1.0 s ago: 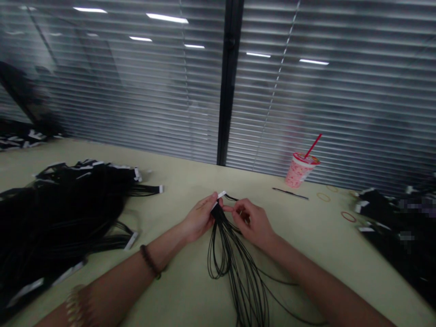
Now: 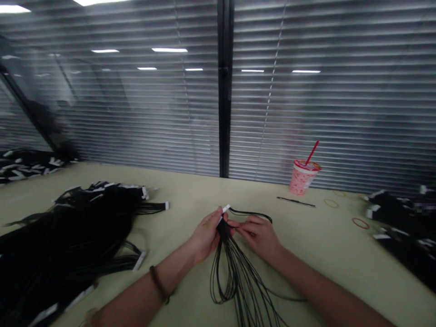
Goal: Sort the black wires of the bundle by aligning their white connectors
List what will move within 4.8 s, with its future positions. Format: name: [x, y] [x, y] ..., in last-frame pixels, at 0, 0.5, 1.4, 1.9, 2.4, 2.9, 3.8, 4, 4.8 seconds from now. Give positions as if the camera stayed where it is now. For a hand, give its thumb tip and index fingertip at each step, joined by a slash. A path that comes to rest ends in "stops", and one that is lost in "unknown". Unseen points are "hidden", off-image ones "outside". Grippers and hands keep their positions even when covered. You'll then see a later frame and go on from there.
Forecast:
bundle of black wires with white connectors: [230, 254] [236, 253] [240, 260] [239, 260] [242, 260] [238, 260] [235, 262] stops
left hand: [223, 207]/[226, 219] [223, 209]/[229, 214] [232, 218]/[239, 220] [232, 217]/[239, 223] [231, 216]/[236, 225] [232, 216]/[234, 222] stops
right hand: [239, 228]/[235, 230] [240, 227]/[236, 225] [234, 230]/[232, 235] [250, 227]/[244, 231] [286, 191]/[277, 184] [304, 169]/[301, 166] [240, 226]/[243, 238] stops

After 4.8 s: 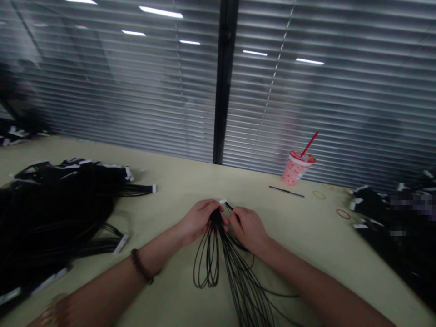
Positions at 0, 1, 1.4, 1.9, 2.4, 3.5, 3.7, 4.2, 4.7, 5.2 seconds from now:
bundle of black wires with white connectors: [222, 247] [220, 251] [217, 255] [216, 255] [212, 243] [207, 257] [211, 260] [211, 262] [210, 269] [209, 272]
left hand: [221, 203]/[223, 210] [224, 205]/[226, 212] [227, 209]/[230, 220] [228, 210]/[229, 221] [227, 210]/[230, 221] [229, 225]/[227, 241] [229, 221]/[230, 234] [230, 221]/[231, 235] [229, 223]/[231, 238] [232, 224]/[230, 242]
right hand: [231, 215]/[232, 222] [230, 214]/[232, 219] [230, 220]/[231, 223] [233, 218]/[232, 221] [233, 218]/[229, 221] [233, 234]/[232, 243] stops

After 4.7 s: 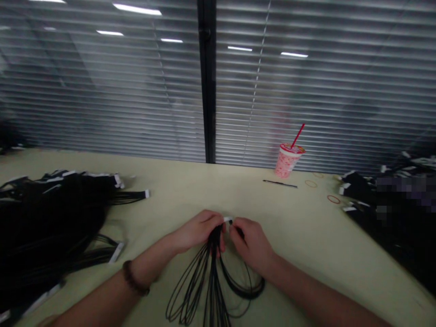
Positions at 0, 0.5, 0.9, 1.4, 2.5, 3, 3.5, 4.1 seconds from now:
bundle of black wires with white connectors: [210, 267] [209, 270] [209, 257] [214, 252] [212, 246] [217, 244] [222, 251] [216, 248]
left hand: [226, 221]/[228, 235] [228, 221]/[228, 238] [224, 216]/[228, 230] [220, 210]/[222, 222] [210, 198]/[215, 200] [215, 202]/[221, 207] [222, 207]/[231, 214] [219, 203]/[220, 212]
right hand: [231, 229]/[233, 238] [232, 230]/[233, 238] [231, 232]/[234, 236] [261, 213]/[258, 211] [242, 215]/[251, 220] [240, 218]/[243, 221] [227, 232]/[225, 239] [246, 233]/[243, 236]

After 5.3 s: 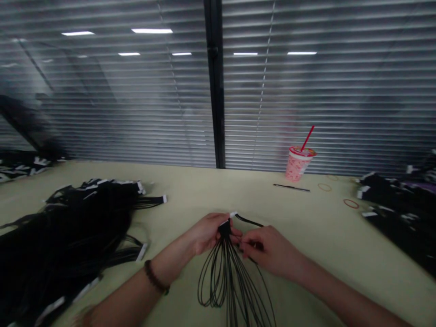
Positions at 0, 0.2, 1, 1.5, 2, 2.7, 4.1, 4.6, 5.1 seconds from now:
left hand: [231, 215]/[233, 224] [230, 214]/[233, 221] [231, 216]/[233, 225] [232, 220]/[234, 231] stops
right hand: [245, 248]/[244, 259] [264, 246]/[246, 235] [324, 167]/[317, 166] [240, 234]/[243, 243] [242, 236]/[242, 244] stops

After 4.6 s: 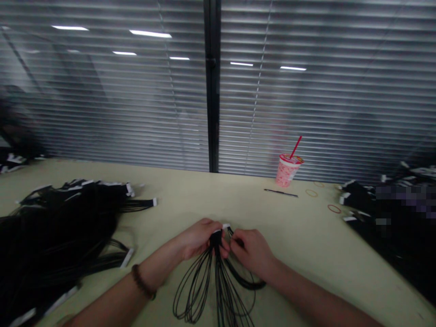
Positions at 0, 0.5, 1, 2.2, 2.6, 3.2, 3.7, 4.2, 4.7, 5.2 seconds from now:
bundle of black wires with white connectors: [214, 270] [214, 268] [213, 266] [209, 279] [206, 252] [218, 197] [227, 193] [236, 197] [230, 199] [237, 209]
left hand: [226, 226]/[227, 237] [226, 226]/[227, 238] [227, 224]/[228, 236] [227, 227]/[229, 240] [212, 198]/[214, 206] [226, 135]/[226, 151] [232, 144]/[234, 158] [233, 148]/[237, 155] [234, 151]/[236, 163] [240, 156]/[240, 169]
right hand: [232, 243]/[232, 249] [232, 242]/[232, 249] [233, 239]/[234, 245] [231, 238]/[229, 242] [244, 233]/[249, 237] [293, 174]/[297, 177] [295, 173]/[298, 175] [285, 170]/[289, 166] [233, 178]/[229, 180] [241, 180]/[239, 183]

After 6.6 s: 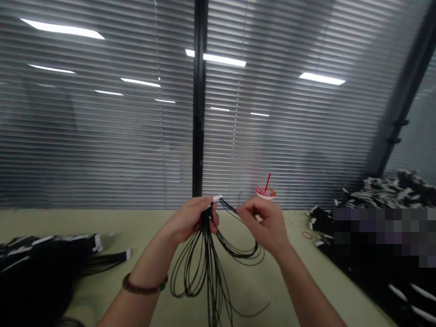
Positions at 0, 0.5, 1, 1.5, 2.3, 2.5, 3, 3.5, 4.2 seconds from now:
bundle of black wires with white connectors: [207, 249] [205, 250] [203, 248] [209, 250] [209, 254] [209, 255] [195, 242] [212, 238] [225, 240]
left hand: [216, 197]/[216, 208] [218, 199]/[218, 209] [219, 199]/[218, 210] [221, 200]/[222, 212] [229, 203]/[227, 219] [229, 203]/[228, 219] [200, 187]/[204, 196] [208, 189]/[211, 195] [217, 188]/[222, 194]
right hand: [240, 210]/[242, 218] [229, 218]/[228, 226] [228, 218]/[227, 226] [228, 213]/[231, 222] [233, 211]/[231, 217] [231, 209]/[235, 219] [236, 206]/[240, 209] [239, 217]/[249, 209] [226, 216]/[219, 218]

